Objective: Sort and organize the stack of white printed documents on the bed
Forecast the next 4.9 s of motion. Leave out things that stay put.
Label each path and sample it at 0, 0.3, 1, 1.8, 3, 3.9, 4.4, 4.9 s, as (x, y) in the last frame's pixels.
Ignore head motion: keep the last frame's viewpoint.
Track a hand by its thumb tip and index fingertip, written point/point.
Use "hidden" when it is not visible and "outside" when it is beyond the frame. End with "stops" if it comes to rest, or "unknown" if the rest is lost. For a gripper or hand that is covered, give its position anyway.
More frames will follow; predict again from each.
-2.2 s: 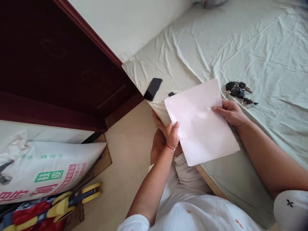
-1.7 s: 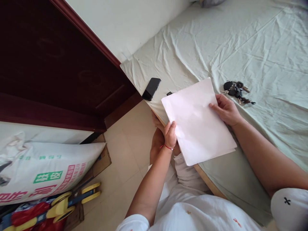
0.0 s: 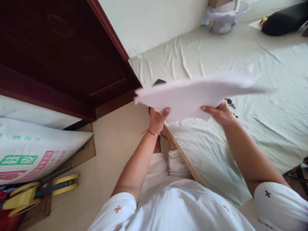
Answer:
stack of white printed documents: (193, 98) (188, 98) (193, 147) (191, 150) (193, 153) (200, 141) (202, 136) (199, 136)
left hand: (168, 109)/(166, 102) (174, 113)/(171, 107) (179, 146)/(183, 149) (171, 126)/(170, 122) (173, 124)/(175, 125) (178, 117)/(178, 120) (183, 101)/(174, 100) (181, 104)/(177, 104)
right hand: (200, 110)/(201, 106) (197, 115)/(196, 107) (206, 134)/(204, 136) (200, 130)/(197, 131) (189, 119)/(187, 122) (208, 122)/(206, 123) (203, 115)/(204, 117) (200, 115)/(201, 116)

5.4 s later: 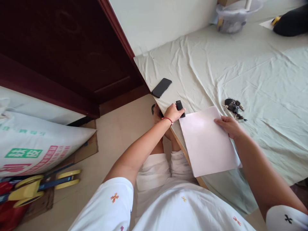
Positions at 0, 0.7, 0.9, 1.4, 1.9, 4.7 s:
stack of white printed documents: (209, 141) (209, 141) (209, 142) (218, 150) (209, 140) (209, 131)
left hand: (185, 109)/(178, 108) (185, 100)/(184, 98) (186, 100)/(185, 100) (176, 108)/(176, 105) (190, 132)/(190, 130) unknown
right hand: (213, 122)/(213, 121) (214, 123)/(214, 123) (213, 123)/(214, 123) (224, 127)/(224, 125) (218, 121)/(216, 119) (226, 118)/(224, 117)

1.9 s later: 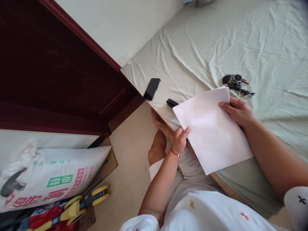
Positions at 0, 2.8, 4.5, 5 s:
stack of white printed documents: (213, 129) (212, 118) (212, 123) (211, 117)
right hand: (218, 105)/(216, 104) (227, 99)/(225, 98) unknown

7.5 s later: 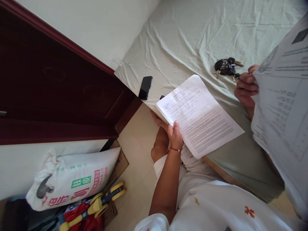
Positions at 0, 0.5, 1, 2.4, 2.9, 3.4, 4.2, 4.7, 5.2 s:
stack of white printed documents: (200, 117) (204, 116) (205, 110) (217, 105) (206, 104) (205, 103) (203, 108) stops
left hand: (175, 121)/(179, 121) (175, 120)/(179, 119) (177, 121)/(176, 117) (173, 121)/(175, 115) (172, 121)/(173, 118) (181, 124)/(177, 113) (174, 121)/(172, 116) (176, 122)/(175, 115) (174, 120)/(178, 118)

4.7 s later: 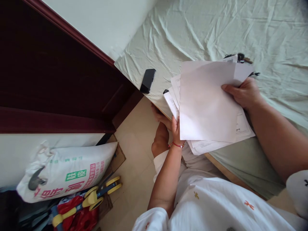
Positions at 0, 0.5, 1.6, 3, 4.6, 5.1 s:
stack of white printed documents: (209, 105) (209, 104) (210, 104) (210, 112) stops
left hand: (180, 117)/(179, 110) (178, 115)/(181, 113) (177, 116)/(181, 116) (177, 116)/(182, 113) (176, 116)/(179, 118) (177, 117)/(179, 118)
right hand: (221, 88)/(224, 85) (220, 89)/(223, 85) (222, 87)/(226, 83) (246, 70)/(240, 70) (219, 90)/(220, 90) (218, 91)/(219, 92)

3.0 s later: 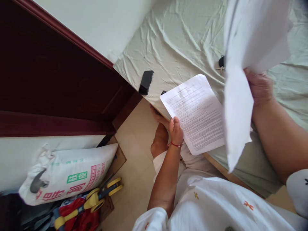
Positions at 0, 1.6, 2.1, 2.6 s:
right hand: (241, 71)/(235, 71) (216, 90)/(216, 91) stops

